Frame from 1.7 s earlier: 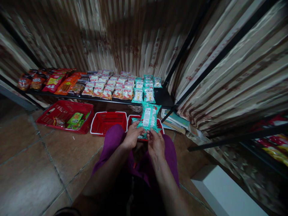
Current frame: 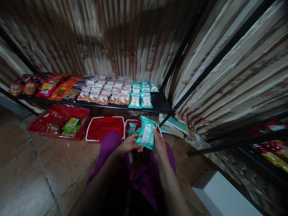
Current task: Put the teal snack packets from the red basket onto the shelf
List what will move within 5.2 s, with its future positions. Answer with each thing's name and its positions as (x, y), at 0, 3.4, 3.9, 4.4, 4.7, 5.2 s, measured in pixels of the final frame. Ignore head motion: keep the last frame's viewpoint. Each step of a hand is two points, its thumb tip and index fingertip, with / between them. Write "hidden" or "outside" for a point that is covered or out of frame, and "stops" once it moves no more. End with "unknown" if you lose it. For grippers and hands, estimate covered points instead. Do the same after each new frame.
teal snack packet: (147, 133) (163, 88) (158, 88) (158, 88) (159, 89) (161, 88)
left hand: (143, 145)/(143, 138) (163, 95)/(160, 91) (162, 91)/(161, 92) (161, 91)/(162, 93) (161, 94)/(161, 93) (160, 94)/(157, 90)

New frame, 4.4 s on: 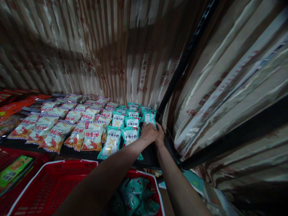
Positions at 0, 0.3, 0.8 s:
left hand: (154, 125)/(155, 127) (154, 129)/(154, 126) (152, 129)/(148, 122)

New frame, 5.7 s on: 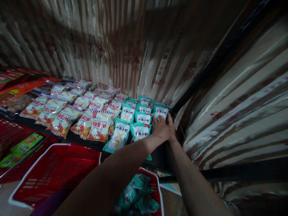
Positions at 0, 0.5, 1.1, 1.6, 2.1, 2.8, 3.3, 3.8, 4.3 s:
teal snack packet: (118, 136) (118, 136) (118, 136) (118, 136) (118, 136) (121, 133) (123, 130) (124, 126) (127, 120)
left hand: (164, 122)/(159, 116) (166, 124)/(163, 118) (133, 196)/(145, 189) outside (112, 160)/(116, 145) (125, 154)/(126, 139) (123, 148)/(127, 134) (126, 139)/(126, 129) (123, 131)/(126, 120)

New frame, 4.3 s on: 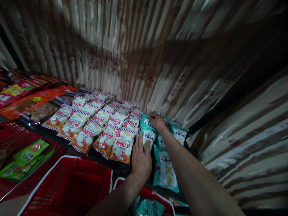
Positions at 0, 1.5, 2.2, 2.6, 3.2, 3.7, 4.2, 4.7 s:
left hand: (145, 153)/(148, 141) (144, 152)/(147, 138) (140, 153)/(147, 138) (138, 154)/(148, 137) (139, 152)/(148, 136) (144, 150)/(147, 136) (144, 149)/(146, 136) (145, 148)/(145, 136)
right hand: (150, 117)/(147, 117) (149, 117)/(146, 118) (150, 115)/(146, 114) (150, 114)/(147, 114) (150, 113)/(147, 112) (152, 110)/(149, 110) (172, 154)/(169, 144) (156, 175)/(171, 165)

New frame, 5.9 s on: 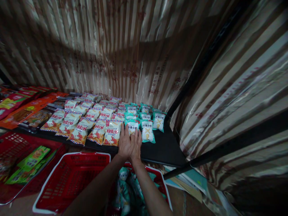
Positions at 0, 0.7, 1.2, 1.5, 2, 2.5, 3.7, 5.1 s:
left hand: (133, 134)/(128, 125) (134, 136)/(131, 127) (135, 133)/(132, 123) (136, 133)/(131, 123) (134, 134)/(130, 124) (135, 133)/(131, 124) (136, 133)/(131, 123) (124, 198)/(130, 187)
right hand: (130, 139)/(133, 130) (142, 133)/(152, 126) (143, 133)/(150, 126) (142, 133)/(150, 126) (138, 137)/(140, 128) (140, 135)/(145, 127) (143, 129)/(153, 124) (139, 203)/(136, 198)

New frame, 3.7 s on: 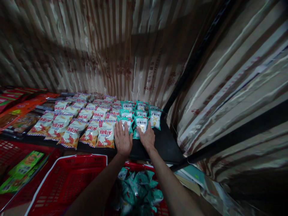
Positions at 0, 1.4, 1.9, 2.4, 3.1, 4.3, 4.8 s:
teal snack packet: (126, 125) (124, 129) (124, 126) (123, 127) (122, 130) stops
teal snack packet: hidden hidden hidden hidden (143, 187) outside outside
left hand: (131, 132)/(126, 122) (121, 201)/(127, 189) (127, 148)/(126, 136) (129, 145)/(128, 133) outside/(130, 209) outside unknown
right hand: (139, 127)/(149, 122) (137, 203)/(134, 198) (134, 207)/(131, 205) (136, 204)/(133, 201) (144, 176)/(144, 182) outside outside

